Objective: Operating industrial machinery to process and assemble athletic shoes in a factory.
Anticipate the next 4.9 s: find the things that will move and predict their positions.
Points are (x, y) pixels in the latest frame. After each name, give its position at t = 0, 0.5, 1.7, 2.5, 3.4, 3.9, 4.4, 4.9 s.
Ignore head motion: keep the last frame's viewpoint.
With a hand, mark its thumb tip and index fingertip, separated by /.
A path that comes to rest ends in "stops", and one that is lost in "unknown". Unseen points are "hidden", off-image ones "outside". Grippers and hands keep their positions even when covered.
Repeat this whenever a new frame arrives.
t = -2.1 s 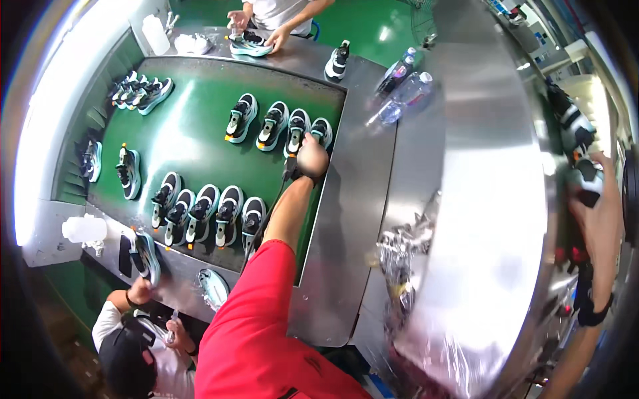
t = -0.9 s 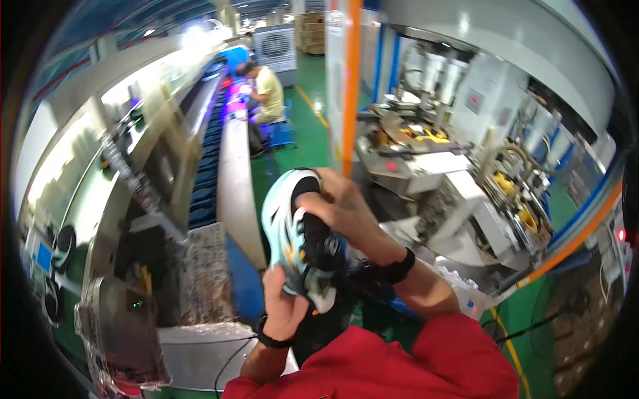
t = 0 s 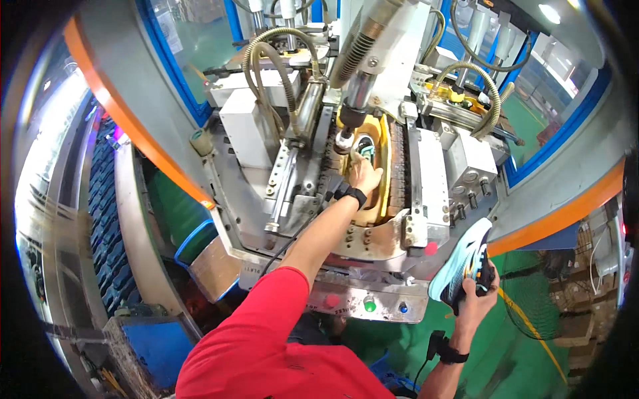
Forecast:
black and mint sneaker: (464, 264) (383, 162) hidden hidden hidden hidden hidden hidden
black and mint sneaker: (364, 153) (337, 218) (251, 390) outside outside stops
black and mint sneaker: hidden hidden hidden hidden hidden (308, 390) (518, 274) (511, 189)
black and mint sneaker: hidden hidden hidden hidden hidden hidden (442, 175) (441, 190)
left hand: (377, 171)/(353, 153) (306, 224)/(311, 217) outside outside outside (306, 355)/(296, 314) (451, 193)/(431, 177) (430, 194)/(426, 194)
right hand: (470, 278)/(487, 261) (390, 148)/(405, 144) (253, 256)/(248, 248) unknown

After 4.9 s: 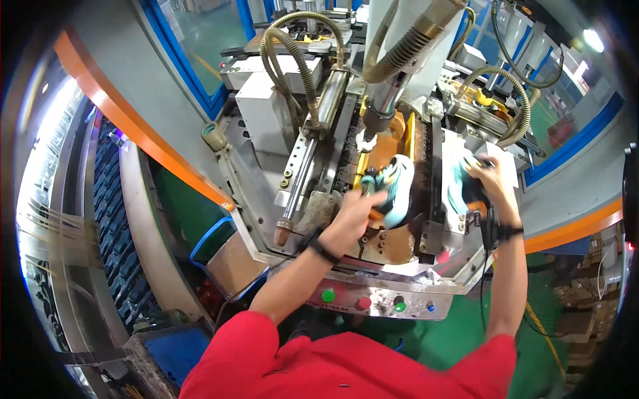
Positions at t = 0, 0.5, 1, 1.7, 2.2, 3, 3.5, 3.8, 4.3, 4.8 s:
black and mint sneaker: (467, 182) (381, 153) (391, 166) (391, 166) (391, 166) hidden hidden hidden hidden hidden
black and mint sneaker: (390, 190) (211, 307) (252, 333) (261, 336) (258, 368) outside outside stops
black and mint sneaker: hidden hidden hidden hidden hidden hidden hidden hidden outside (419, 300)
left hand: (380, 194)/(379, 192) (218, 330)/(216, 316) (245, 345)/(247, 341) (256, 343)/(257, 336) (267, 376)/(263, 369) outside outside outside outside (394, 308)/(376, 265)
right hand: (468, 173)/(475, 163) (383, 143)/(392, 134) (311, 282)/(310, 276) (436, 6)/outside (408, 4)/outside unknown

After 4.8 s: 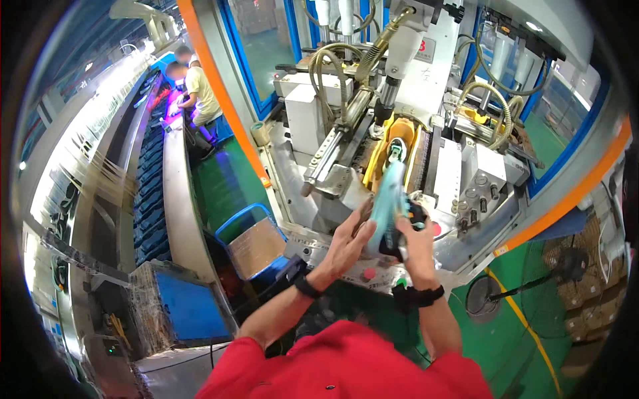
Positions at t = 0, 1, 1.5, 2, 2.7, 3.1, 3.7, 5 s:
black and mint sneaker: (393, 209) (400, 158) (378, 155) hidden hidden hidden hidden hidden
black and mint sneaker: (396, 153) (322, 173) (240, 268) (243, 360) outside outside outside outside
left hand: (375, 222)/(364, 197) (315, 212)/(315, 206) (252, 291)/(255, 288) (258, 358)/(261, 356) outside outside (209, 380)/(207, 375) (453, 183)/(435, 166)
right hand: (398, 221)/(409, 204) (403, 148)/(414, 147) (344, 208)/(343, 205) (311, 226)/(308, 220) unknown

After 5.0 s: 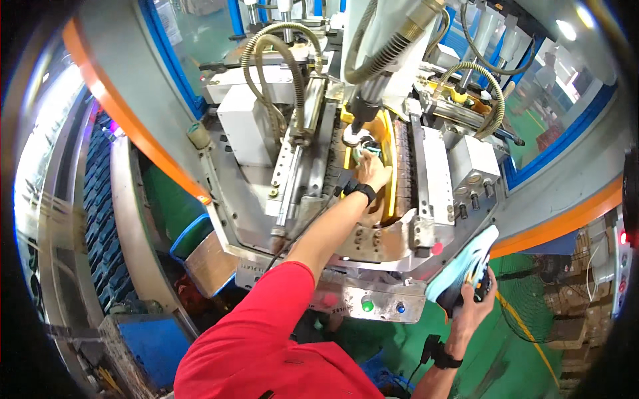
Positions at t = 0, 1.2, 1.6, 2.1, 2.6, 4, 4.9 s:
black and mint sneaker: (463, 269) (314, 168) hidden hidden hidden hidden hidden
black and mint sneaker: (367, 153) (195, 357) outside outside outside hidden hidden
black and mint sneaker: hidden hidden hidden hidden hidden (365, 317) (510, 213)
left hand: (386, 168)/(361, 150) (219, 372)/(210, 364) outside outside outside (351, 335)/(336, 292) (406, 179)/(404, 177)
right hand: (467, 287)/(486, 268) (270, 265)/(267, 259) (279, 257)/(273, 252) unknown

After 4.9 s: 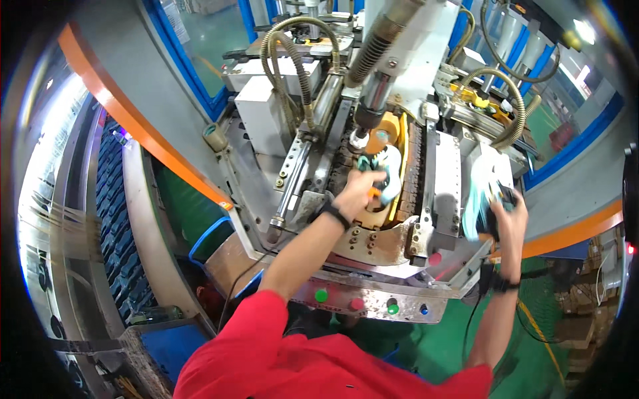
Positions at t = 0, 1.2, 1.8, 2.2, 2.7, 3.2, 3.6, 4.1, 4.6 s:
black and mint sneaker: (486, 202) (381, 166) hidden hidden hidden hidden hidden hidden hidden
black and mint sneaker: (382, 175) (252, 371) outside outside outside stops
black and mint sneaker: hidden hidden hidden (59, 315) hidden outside (360, 322) (490, 299) (508, 224)
black and mint sneaker: hidden hidden hidden hidden hidden hidden hidden (451, 200) (428, 193)
left hand: (384, 173)/(383, 171) (258, 375)/(261, 371) outside outside outside outside (359, 362)/(334, 325) (448, 205)/(428, 188) (423, 191)/(420, 188)
right hand: (496, 206)/(506, 193) (319, 261)/(314, 257) (85, 331)/(81, 327) (56, 310)/(51, 299) unknown

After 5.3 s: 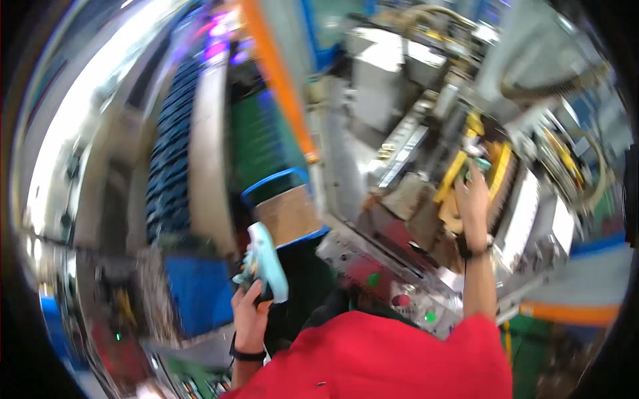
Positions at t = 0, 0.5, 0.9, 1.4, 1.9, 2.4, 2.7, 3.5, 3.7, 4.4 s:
black and mint sneaker: (477, 166) (480, 181) hidden hidden hidden hidden hidden hidden hidden hidden
black and mint sneaker: (263, 265) (263, 339) (221, 364) (186, 364) (177, 369) hidden hidden hidden hidden hidden
black and mint sneaker: hidden hidden (80, 329) (85, 333) (81, 331) (86, 368) (229, 348) (532, 329) (550, 318) (511, 208)
black and mint sneaker: hidden hidden hidden hidden hidden hidden hidden (518, 211) (515, 200) (340, 270)
left hand: (262, 285)/(262, 274) (279, 330)/(281, 326) (234, 355)/(236, 355) (193, 356)/(196, 360) (211, 352)/(212, 350) (144, 348)/(116, 331) (248, 329)/(235, 295) (522, 231)/(514, 211) (512, 216)/(508, 204) (330, 295)/(332, 275)
right hand: (462, 181)/(469, 174) (380, 247)/(378, 242) (176, 239)/(170, 232) (78, 314)/(72, 320) (77, 322)/(68, 315) (96, 362)/(76, 351) (252, 380)/(258, 378) (533, 346)/(546, 336) (554, 328)/(565, 321) (514, 197)/(526, 197)

